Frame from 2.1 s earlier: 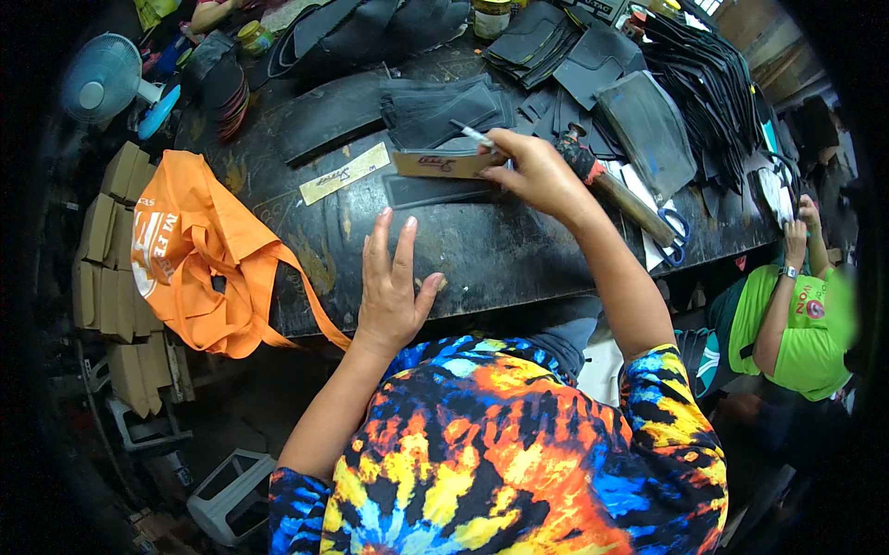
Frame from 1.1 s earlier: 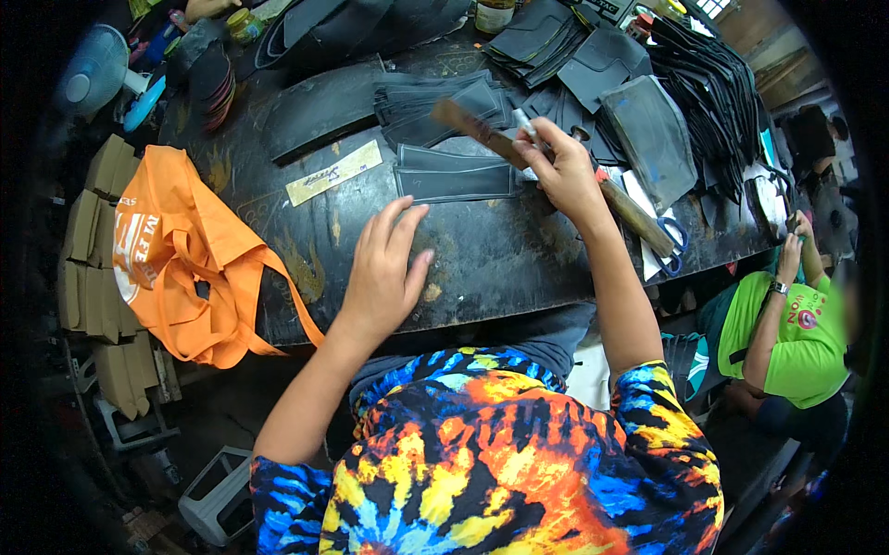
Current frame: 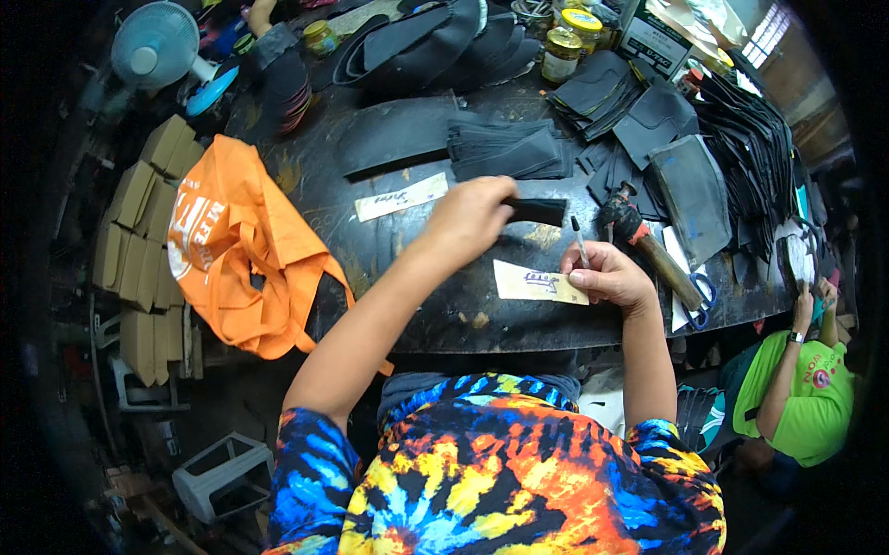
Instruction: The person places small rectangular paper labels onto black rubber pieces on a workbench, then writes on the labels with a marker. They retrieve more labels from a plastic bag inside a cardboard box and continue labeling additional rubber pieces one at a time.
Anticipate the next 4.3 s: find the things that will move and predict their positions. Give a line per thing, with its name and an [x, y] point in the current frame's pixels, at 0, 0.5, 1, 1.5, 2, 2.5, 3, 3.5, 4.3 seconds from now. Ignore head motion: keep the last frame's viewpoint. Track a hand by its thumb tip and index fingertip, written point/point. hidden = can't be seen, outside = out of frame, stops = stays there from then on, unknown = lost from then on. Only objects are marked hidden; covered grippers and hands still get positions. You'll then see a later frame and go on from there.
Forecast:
white marker pen with black tip: [581, 244] [584, 254] [599, 257] [576, 212] [568, 227] [533, 250] [585, 225] [554, 255] [552, 257]
tan paper label with purple writing: [540, 283] [536, 294] [546, 287] [539, 226] [514, 256] [495, 279] stops
black rubber strip with traced outline: [520, 210] [391, 125] [383, 150] stops
black rubber strip with traced outline: [510, 154] [510, 154] [506, 177] [495, 263] [489, 269] [488, 288] [494, 285] [493, 290] [494, 292]
left hand: [502, 206]/[506, 188] [414, 168]/[407, 146] [456, 199]/[452, 196] [434, 266]/[432, 260] [424, 280]/[428, 265] [437, 282]/[430, 262] [435, 287]/[428, 262] [434, 289]/[419, 261] [429, 280]/[429, 265]
right hand: [570, 278]/[567, 276] [572, 288]/[565, 289] [584, 280]/[575, 280] [576, 236]/[571, 226] [561, 248]/[553, 242] [535, 272]/[536, 266] [576, 249]/[577, 234] [551, 283]/[558, 267] [553, 291]/[557, 256]

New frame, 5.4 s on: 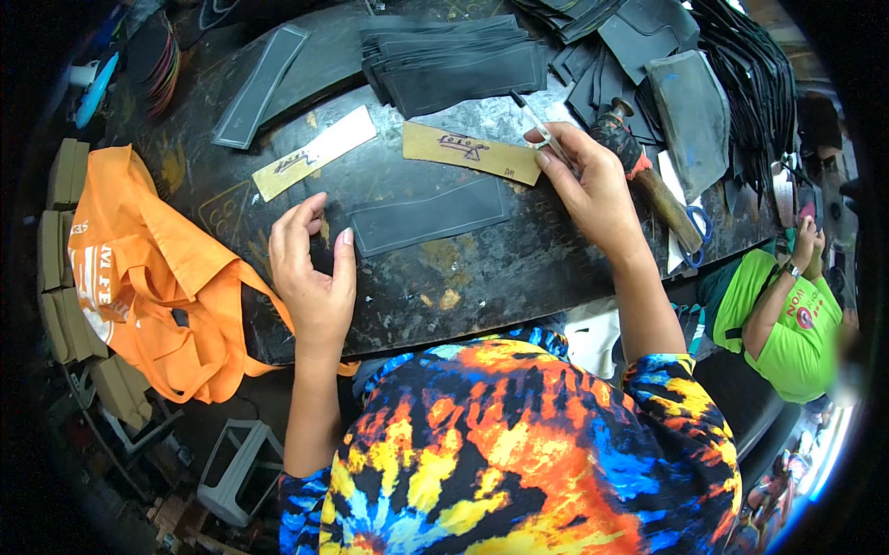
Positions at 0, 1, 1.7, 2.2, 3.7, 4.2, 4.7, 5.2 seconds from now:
white marker pen with black tip: [539, 128] [490, 162] [500, 173] [536, 139] [626, 51] [606, 77] [581, 107] [588, 112]
tan paper label with purple writing: [472, 153] [423, 217] [424, 216] [459, 177] [459, 147] stops
black rubber strip with traced outline: [261, 86] [261, 86] [261, 86] [261, 86] [261, 86] [261, 86] [274, 74] [208, 61]
black rubber strip with traced outline: [429, 216] [432, 236] [429, 233] [431, 219] [599, 84] [562, 98] [546, 138] [552, 143]
black rubber strip with traced outline: [469, 78] [469, 78] [469, 78] [469, 78] [463, 80] [392, 237] stops
left hand: [343, 234]/[322, 200] [362, 237]/[347, 218] [360, 237]/[341, 215] [363, 236]/[334, 201] [436, 89]/[438, 68] [368, 215]/[372, 200] [273, 99]/[248, 83] [191, 69]/[196, 51]
right hand: [540, 155]/[535, 140] [492, 196]/[490, 183] [504, 208]/[506, 182] [532, 169]/[538, 151] [619, 80]/[617, 70] [597, 105]/[585, 79] [582, 141]/[572, 120] [585, 143]/[578, 124]

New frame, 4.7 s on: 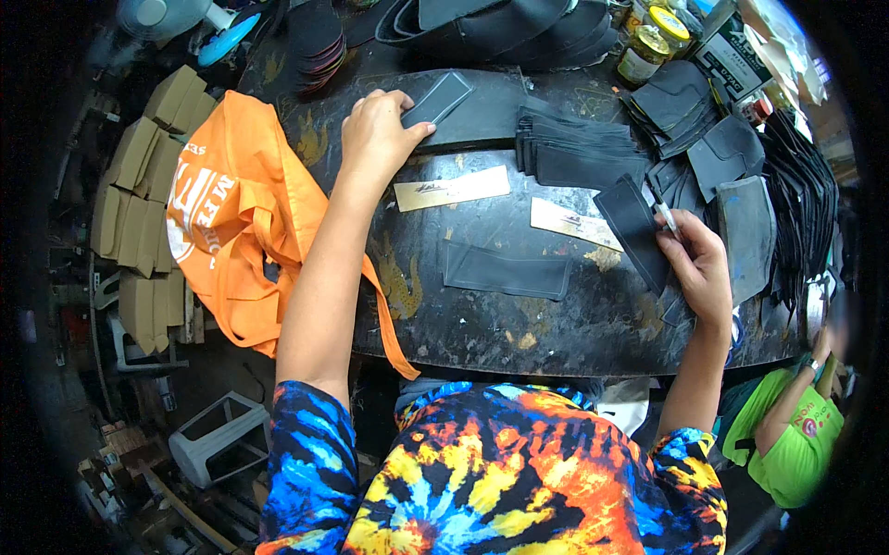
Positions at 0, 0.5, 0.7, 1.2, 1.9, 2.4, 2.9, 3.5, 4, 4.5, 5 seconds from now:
white marker pen with black tip: [665, 214] [669, 219] [667, 215] [677, 221] [664, 222] [526, 240] [654, 206] [607, 223] [612, 229] stops
black rubber strip with traced outline: [431, 108] [381, 70] [410, 106] [420, 110] [403, 94] [405, 104] stops
black rubber strip with traced outline: [635, 233] [638, 238] [636, 235] [644, 237] [634, 246] [517, 267] [510, 264] [473, 232] [462, 224] [455, 237] [462, 232]
black rubber strip with traced outline: [506, 272] [506, 272] [506, 272] [506, 272] [506, 272] [506, 272] [514, 252] [485, 228] [462, 209] [453, 220] [457, 207]
left hand: [425, 129]/[405, 106] [368, 69]/[373, 55] [399, 95]/[406, 82] [414, 120]/[402, 95] [398, 96]/[374, 60] [436, 211]/[440, 186] [468, 264]/[458, 246] [456, 260]/[451, 218] [446, 244]/[439, 208] [423, 226]/[424, 205] [444, 249]/[436, 223]
right hand: [660, 241]/[656, 223] [662, 243]/[659, 227] [663, 242]/[661, 226] [668, 243]/[666, 225] [655, 253]/[648, 230] [535, 257]/[532, 243] [648, 225]/[646, 211] [613, 253]/[625, 229] [621, 249]/[623, 230] stops

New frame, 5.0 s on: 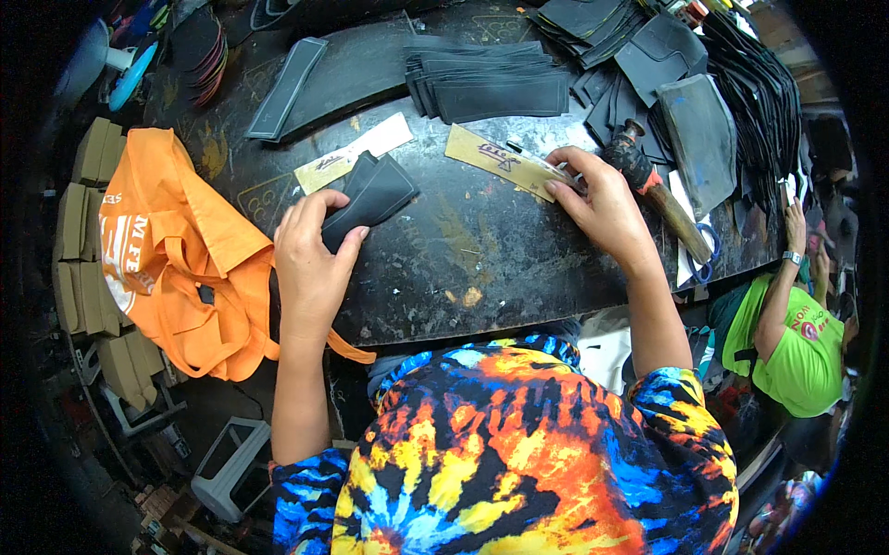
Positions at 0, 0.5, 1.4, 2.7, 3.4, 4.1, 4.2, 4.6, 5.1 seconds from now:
white marker pen with black tip: [542, 162] [543, 160] [593, 135] [535, 161] [502, 174] [587, 116] [541, 129] [565, 129] [563, 150]
tan paper label with purple writing: [506, 162] [506, 162] [529, 135] [456, 221] [458, 216] [544, 148] [530, 144] [546, 147] [500, 199]
black rubber strip with traced outline: [372, 204] [351, 214] [474, 234] [460, 239] [461, 238] hidden hidden hidden hidden
black rubber strip with traced outline: [356, 180] [369, 186] [355, 201] [355, 201] [355, 201] [455, 213] [472, 216] [448, 213] [432, 222]
left hand: [358, 227]/[341, 203] [329, 233]/[329, 209] [439, 222]/[454, 203] [397, 251]/[377, 226] [348, 239]/[327, 219] [418, 216]/[430, 194] [444, 212]/[457, 192] [370, 218]/[376, 192] [385, 244]/[371, 210]
right hand: [552, 185]/[553, 165] [553, 185]/[555, 162] [586, 161]/[591, 149] [533, 191]/[539, 178] [524, 210]/[519, 181] [574, 143]/[561, 128] [539, 157]/[525, 139] [574, 162]/[571, 130] [561, 181]/[541, 167]

